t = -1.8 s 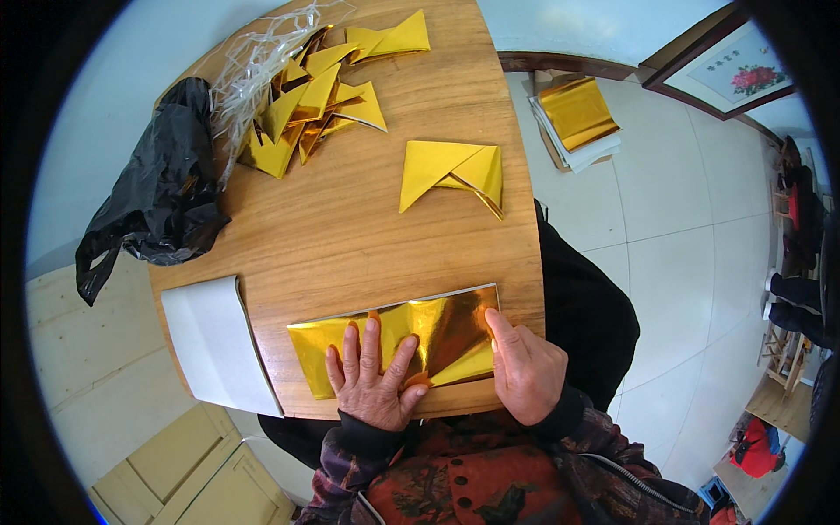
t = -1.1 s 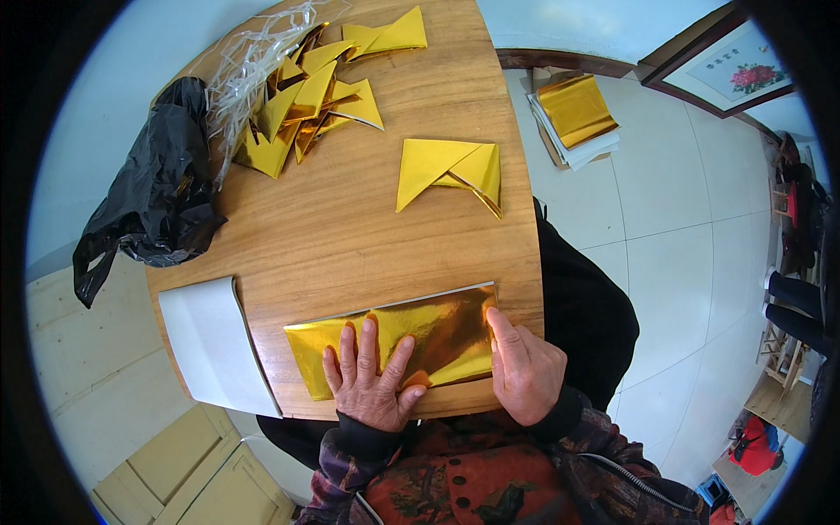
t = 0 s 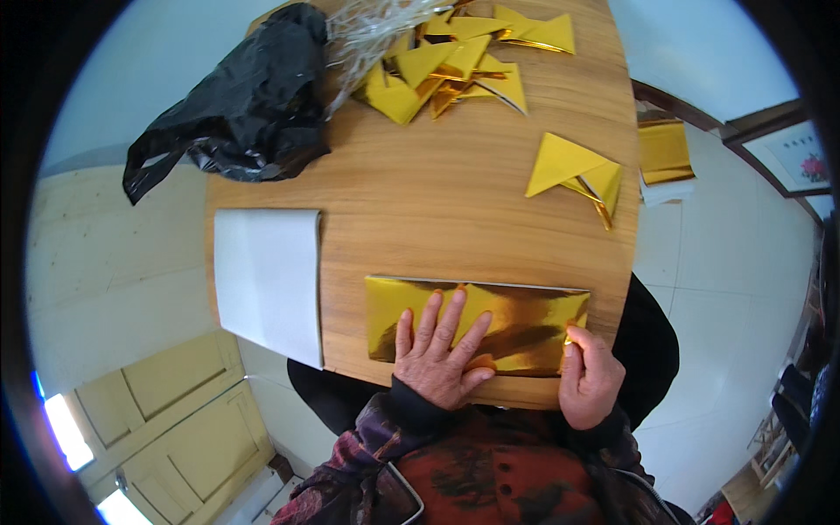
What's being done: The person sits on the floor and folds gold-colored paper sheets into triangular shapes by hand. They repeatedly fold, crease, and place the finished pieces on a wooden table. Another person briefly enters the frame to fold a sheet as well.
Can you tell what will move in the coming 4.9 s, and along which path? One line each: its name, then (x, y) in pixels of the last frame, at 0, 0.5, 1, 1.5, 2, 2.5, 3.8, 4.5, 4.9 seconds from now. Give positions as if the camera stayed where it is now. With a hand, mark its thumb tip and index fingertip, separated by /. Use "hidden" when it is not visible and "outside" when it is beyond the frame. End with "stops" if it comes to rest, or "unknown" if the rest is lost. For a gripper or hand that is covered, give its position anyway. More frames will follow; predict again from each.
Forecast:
right hand: (571, 346)/(572, 331) (560, 347)/(567, 328) (562, 347)/(566, 330) (557, 342)/(568, 325) (557, 345)/(558, 304) (559, 345)/(558, 300) (552, 338)/(565, 302) stops

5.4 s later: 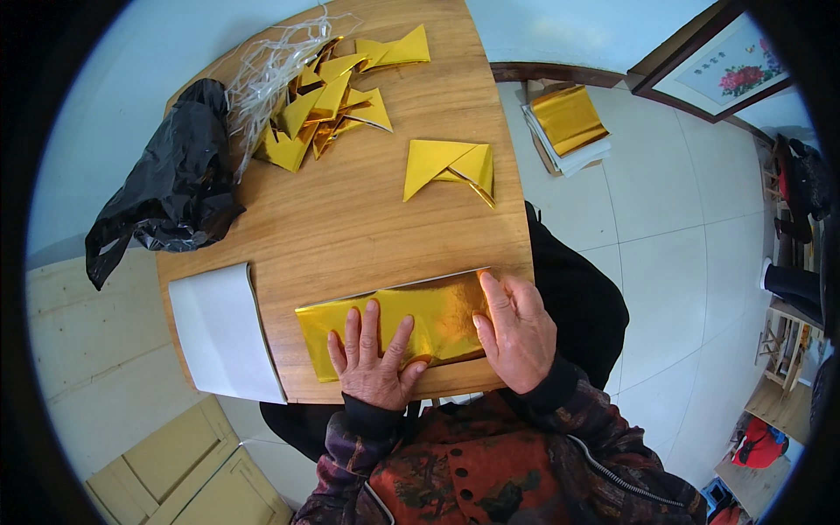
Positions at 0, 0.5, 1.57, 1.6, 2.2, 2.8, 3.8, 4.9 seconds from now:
right hand: (482, 320)/(486, 274) (485, 312)/(486, 276) (492, 287)/(505, 290) (491, 287)/(505, 290) (495, 286)/(506, 290) (494, 287)/(506, 292) (493, 286)/(505, 284) (491, 281)/(502, 279)

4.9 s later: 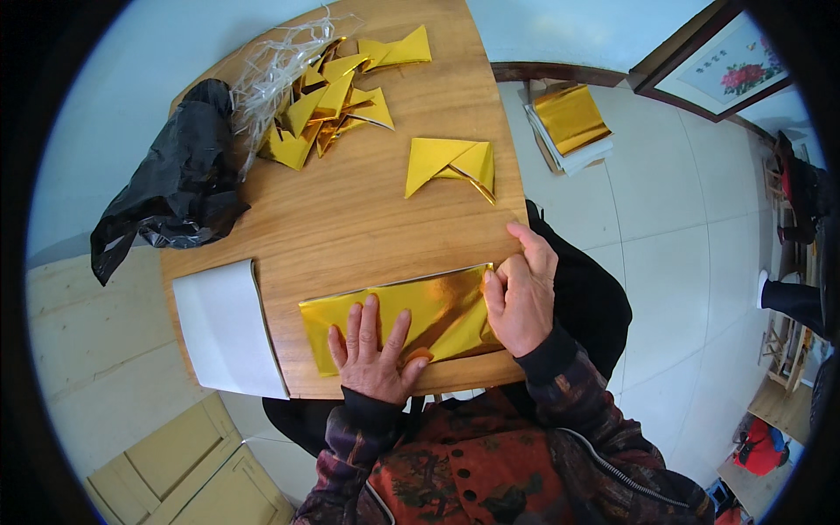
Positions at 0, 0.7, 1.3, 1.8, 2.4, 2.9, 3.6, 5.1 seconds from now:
rectangular gold foil sheet: (400, 320) (401, 309) (402, 305) (405, 317) (413, 331) (404, 318) (400, 305) (409, 303)
left hand: (426, 356)/(405, 314) (436, 333)/(419, 292) (434, 375)/(394, 330) (409, 355)/(359, 307) (399, 375)/(353, 330) (374, 353)/(339, 312) (394, 358)/(379, 317) (398, 309)/(385, 271)
right hand: (492, 277)/(503, 275) (484, 260)/(500, 233) (492, 256)/(506, 228) (503, 263)/(513, 232) (516, 277)/(522, 238) (492, 268)/(504, 235) (483, 254)/(498, 223) (356, 373)/(356, 314)

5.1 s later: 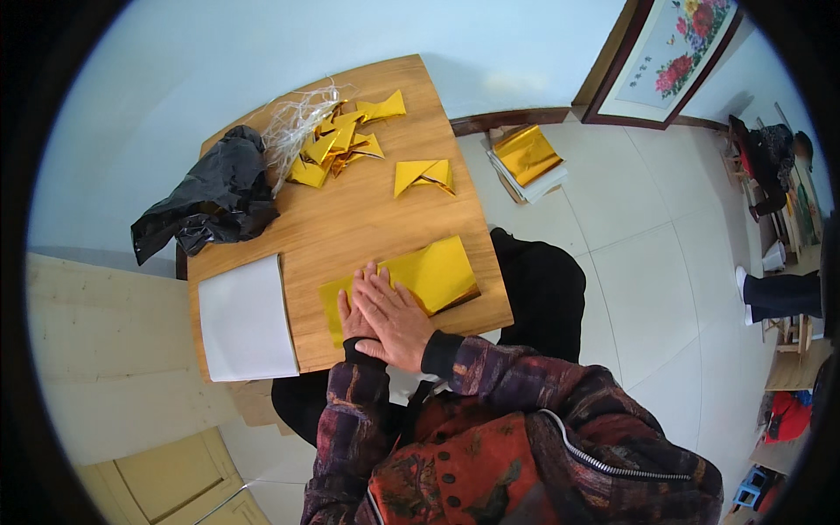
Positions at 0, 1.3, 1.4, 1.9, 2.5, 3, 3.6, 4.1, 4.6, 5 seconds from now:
rectangular gold foil sheet: (402, 289) (399, 300) stops
left hand: (394, 301)/(382, 268) (411, 322)/(380, 286) (413, 325)/(381, 290) (418, 324)/(387, 286) (396, 336)/(367, 299) (386, 335)/(369, 300) (383, 336)/(367, 302) stops
right hand: (359, 347)/(360, 292) (408, 330)/(406, 277) (420, 336)/(417, 278) (457, 326)/(443, 279) (442, 318)/(423, 280) (479, 275)/(482, 267) (478, 274)/(481, 271) stops

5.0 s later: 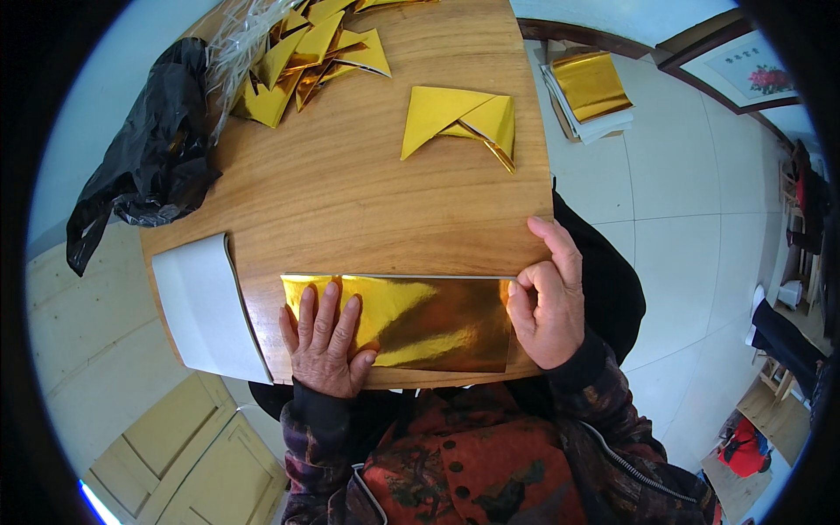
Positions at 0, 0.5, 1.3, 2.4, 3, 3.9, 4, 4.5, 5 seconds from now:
rectangular gold foil sheet: (396, 323) (401, 318) (404, 317) (396, 318) (398, 309) (401, 290) stops
right hand: (519, 282)/(531, 286) (523, 278)/(534, 283) (530, 279)/(538, 282) (515, 275)/(527, 277) (513, 261)/(510, 267) (498, 316)/(509, 257) stops

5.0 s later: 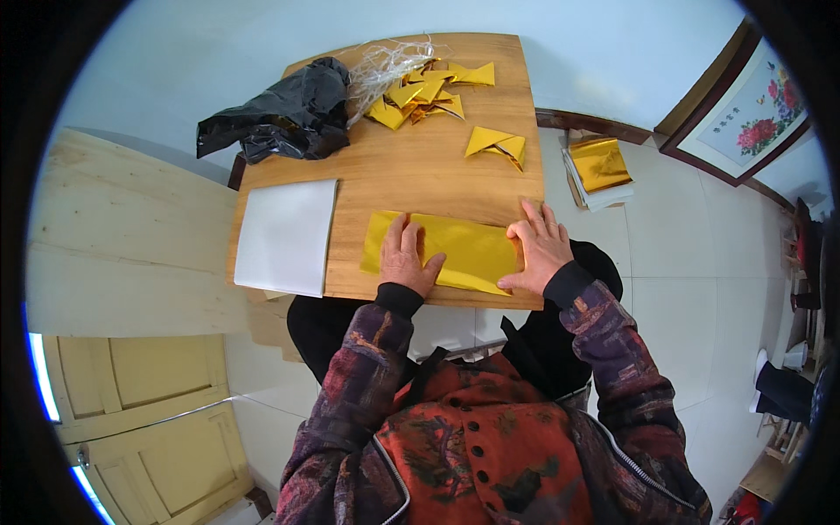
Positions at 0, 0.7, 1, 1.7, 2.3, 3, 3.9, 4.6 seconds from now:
left hand: (441, 260)/(418, 225) (461, 279)/(431, 220) (440, 261)/(425, 223) (458, 287)/(425, 225) (444, 281)/(423, 230) (448, 278)/(437, 231) (415, 263)/(392, 216) (468, 325)/(479, 279)
right hand: (506, 283)/(516, 238) (455, 284)/(470, 243) (401, 268)/(412, 229) (494, 291)/(512, 245) (466, 295)/(471, 246) (453, 298)/(461, 249) (484, 322)/(488, 261) (500, 298)/(490, 271)

